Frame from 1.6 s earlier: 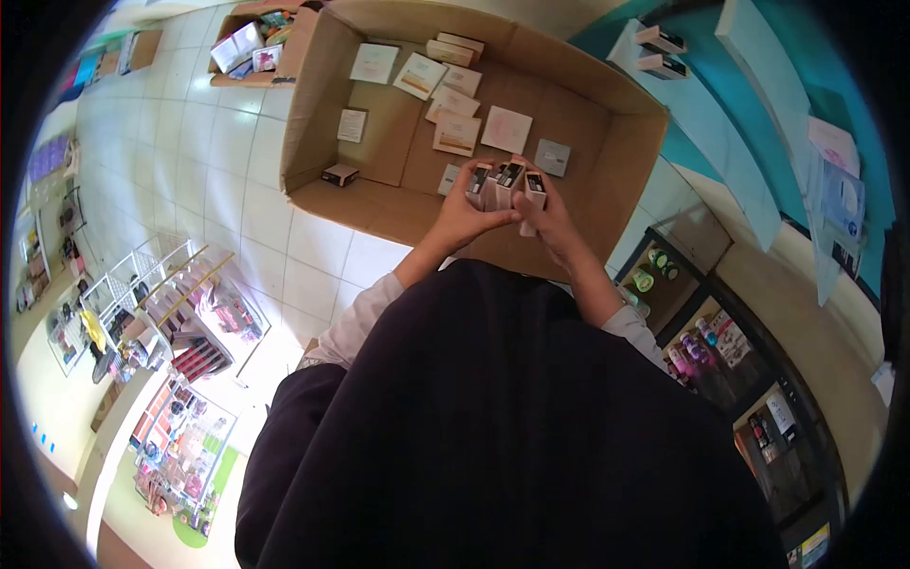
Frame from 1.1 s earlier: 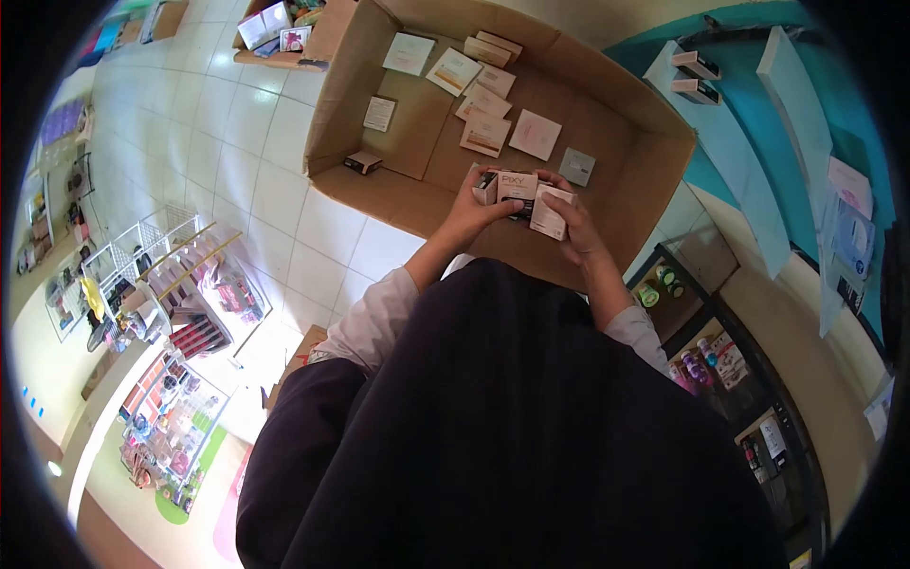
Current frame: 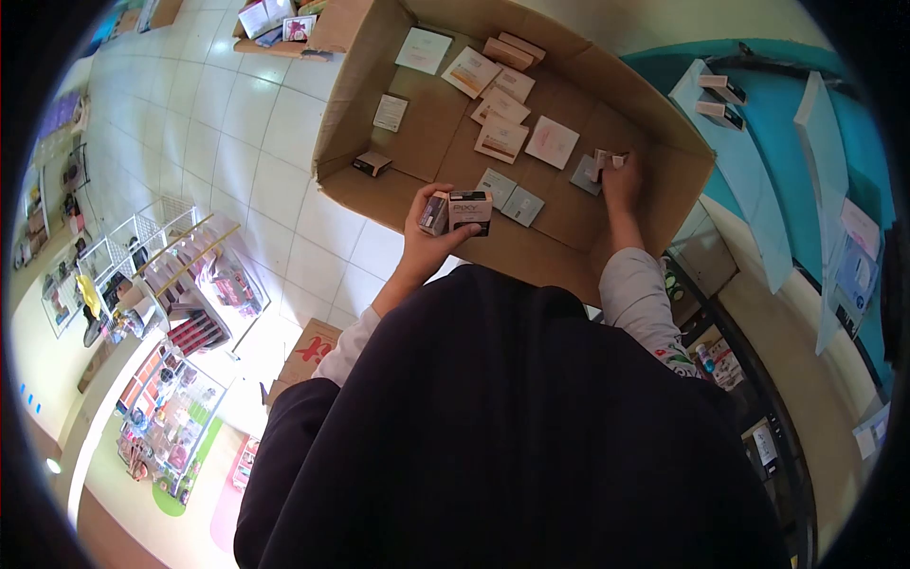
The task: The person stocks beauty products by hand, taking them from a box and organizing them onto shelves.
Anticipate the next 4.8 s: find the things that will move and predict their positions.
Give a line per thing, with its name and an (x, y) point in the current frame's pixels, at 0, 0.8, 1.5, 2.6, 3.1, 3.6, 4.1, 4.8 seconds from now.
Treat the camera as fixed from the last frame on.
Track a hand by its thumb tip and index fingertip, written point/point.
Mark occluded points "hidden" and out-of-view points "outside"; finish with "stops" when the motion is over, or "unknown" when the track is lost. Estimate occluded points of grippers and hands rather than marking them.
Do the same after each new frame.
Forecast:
pink and black cosmetic box: (434, 213) (355, 233) (355, 235) (357, 235) (360, 232) (357, 233) (451, 223) (621, 321)
pink and black cosmetic box: (469, 212) (384, 219) (383, 221) (387, 221) (389, 219) (385, 218) (492, 207) (664, 326)
pink and black cosmetic box: (390, 112) (384, 117) (369, 150) (367, 152) (363, 151) (384, 146) (585, 266) (696, 407)
pink and black cosmetic box: (373, 164) (373, 164) (373, 164) (373, 164) (367, 166) (386, 161) (533, 240) (650, 342)
pink and black cosmetic box: (617, 162) (623, 145) stops
left hand: (478, 229)/(453, 188) (396, 231)/(359, 203) (397, 234)/(360, 204) (400, 234)/(363, 203) (403, 232)/(366, 201) (398, 230)/(362, 202) (499, 229)/(462, 182) (648, 351)/(666, 270)
right hand: (600, 154)/(627, 147) (398, 124)/(404, 104) (373, 174)/(380, 137) (380, 175)/(374, 142) (373, 165)/(356, 158) (390, 164)/(377, 145) (548, 288)/(573, 215) (662, 382)/(704, 321)

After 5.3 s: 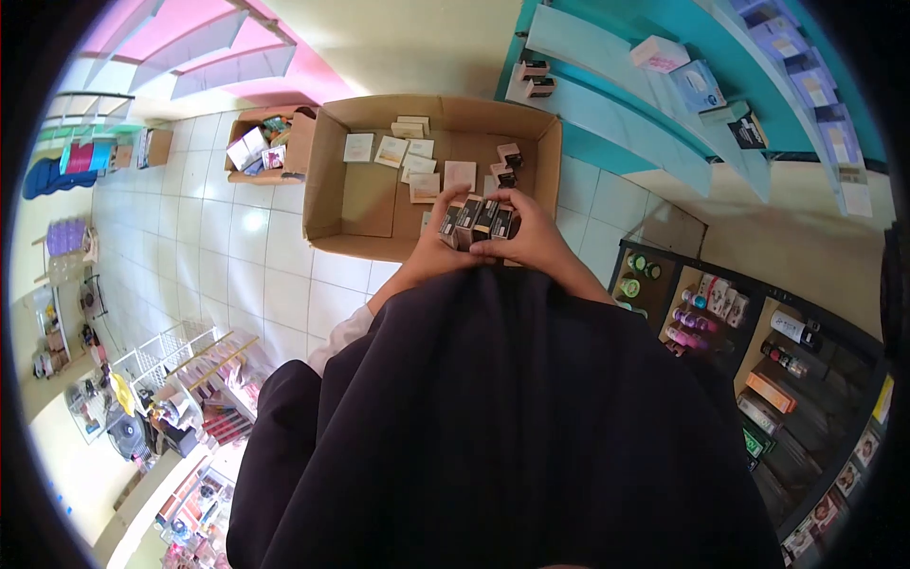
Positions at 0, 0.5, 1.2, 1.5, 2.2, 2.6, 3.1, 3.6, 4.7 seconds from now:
pink and black cosmetic box: (449, 225) (424, 215) (435, 224) (427, 218) (484, 201) (590, 240) (624, 248) (624, 258) (625, 257)
pink and black cosmetic box: (468, 218) (442, 214) (449, 224) (441, 214) (498, 205) (597, 246) (629, 253) stops
pink and black cosmetic box: (502, 225) (479, 217) (480, 228) (473, 209) (628, 200) (713, 180) (706, 173) stops
pink and black cosmetic box: (485, 219) (460, 213) (465, 222) (457, 211) (527, 211) (631, 255) (666, 259) (668, 267) (675, 264)
left hand: (487, 256)/(468, 187) (470, 245)/(441, 172) (480, 260)/(441, 183) (478, 242)/(430, 178) (517, 240)/(497, 163) (610, 279)/(593, 209) (645, 286)/(624, 222) stops
right hand: (479, 252)/(489, 193) (478, 252)/(479, 192) (476, 248)/(483, 212) (477, 237)/(479, 195) (631, 208)/(636, 193) (713, 189)/(722, 188) (706, 179)/(714, 176) stops

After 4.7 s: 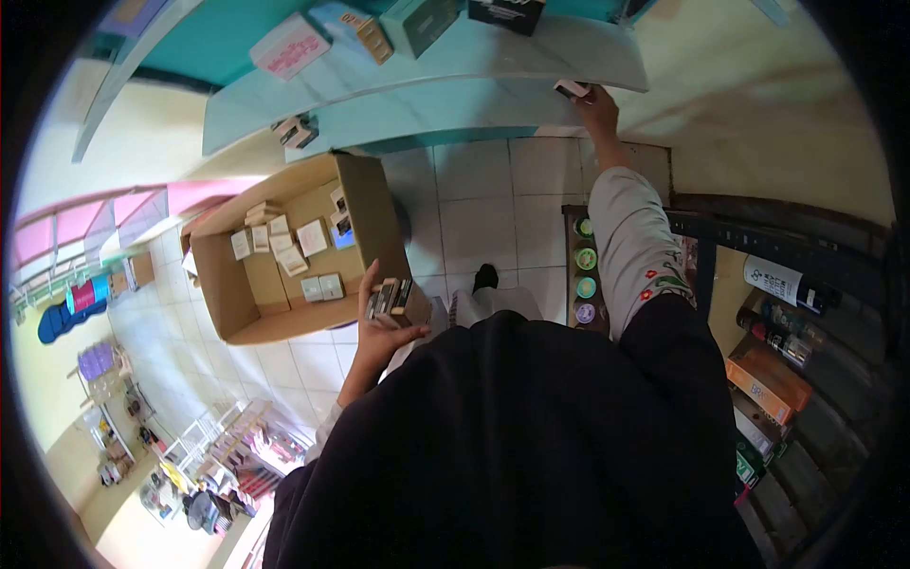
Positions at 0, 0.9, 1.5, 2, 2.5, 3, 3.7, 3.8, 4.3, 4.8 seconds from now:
pink and black cosmetic box: (375, 303) (392, 273) (400, 296) (397, 301) (390, 297) (368, 277) (365, 276) (372, 274) (379, 287) (378, 294)
pink and black cosmetic box: (388, 302) (406, 276) (424, 304) (421, 303) (411, 300) (391, 285) (378, 275) (383, 274) (510, 98) (530, 81)
pink and black cosmetic box: (408, 302) (423, 279) (566, 125) (562, 104) (564, 108) (545, 114) stops
left hand: (429, 333)/(377, 262) (447, 303)/(387, 219) (448, 329)/(404, 252) (446, 331)/(398, 255) (439, 327)/(390, 252) (427, 313)/(359, 221) (418, 289)/(342, 227) (423, 283)/(345, 228) (416, 295)/(366, 255) (413, 303)/(367, 266)
right hand: (572, 96)/(586, 83) (413, 303)/(406, 236) (561, 126)/(579, 112) (559, 111)/(573, 96) (572, 117)/(592, 105) (429, 274)/(393, 236) (398, 298)/(398, 237) (395, 294)/(398, 246) (524, 101)/(527, 82) (539, 69)/(544, 47)

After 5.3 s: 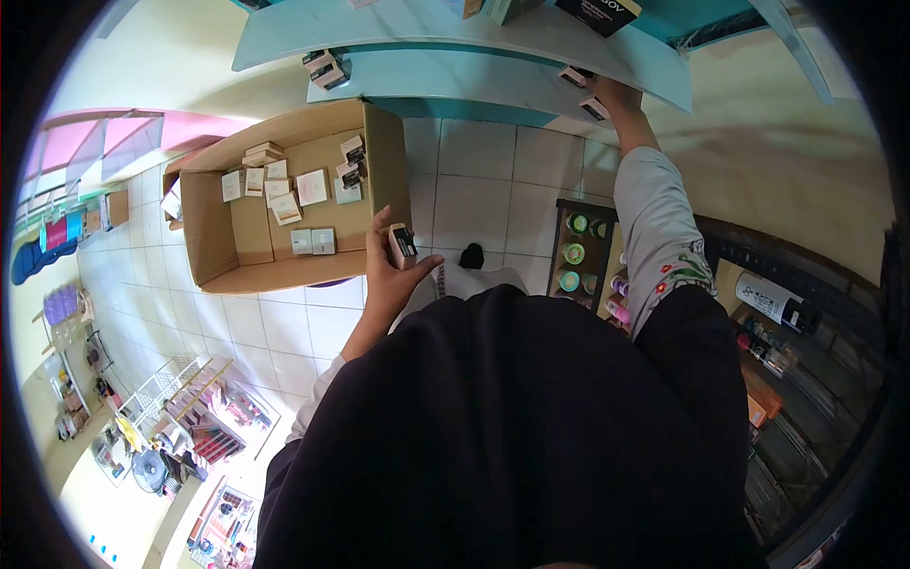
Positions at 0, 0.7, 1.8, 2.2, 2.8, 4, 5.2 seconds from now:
pink and black cosmetic box: (402, 245) (406, 243) (416, 230) (449, 231) (566, 91) (549, 94) (549, 94)
pink and black cosmetic box: (351, 148) (351, 148) (351, 148) (351, 148) (351, 148) (339, 140) (264, 223)
pink and black cosmetic box: (348, 174) (348, 174) (348, 174) (348, 174) (348, 174) hidden (277, 222)
left hand: (441, 261)/(392, 212) (441, 260)/(394, 209) (448, 251)/(395, 183) (469, 255)/(427, 175) (425, 257)/(395, 220) (308, 261)/(296, 243) (260, 222)/(272, 211)
right hand: (587, 78)/(597, 54) (591, 67)/(596, 50) (512, 141)/(501, 124) (471, 232)/(454, 211) (571, 96)/(577, 80) (320, 169)/(329, 138) (263, 238)/(264, 217)

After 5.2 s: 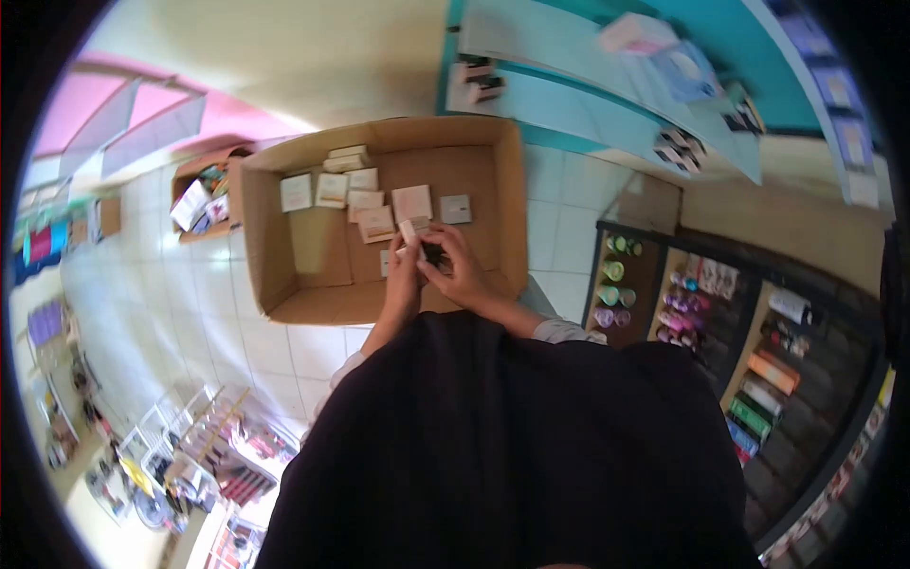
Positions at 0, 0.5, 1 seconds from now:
pink and black cosmetic box: (429, 245) (546, 149) (527, 78)
pink and black cosmetic box: (414, 242) (433, 261) (436, 269)
left hand: (411, 242)/(412, 229) (436, 265)/(428, 241) (438, 281)/(429, 255)
right hand: (423, 262)/(429, 237) (544, 162)/(549, 145) (524, 77)/(532, 64)

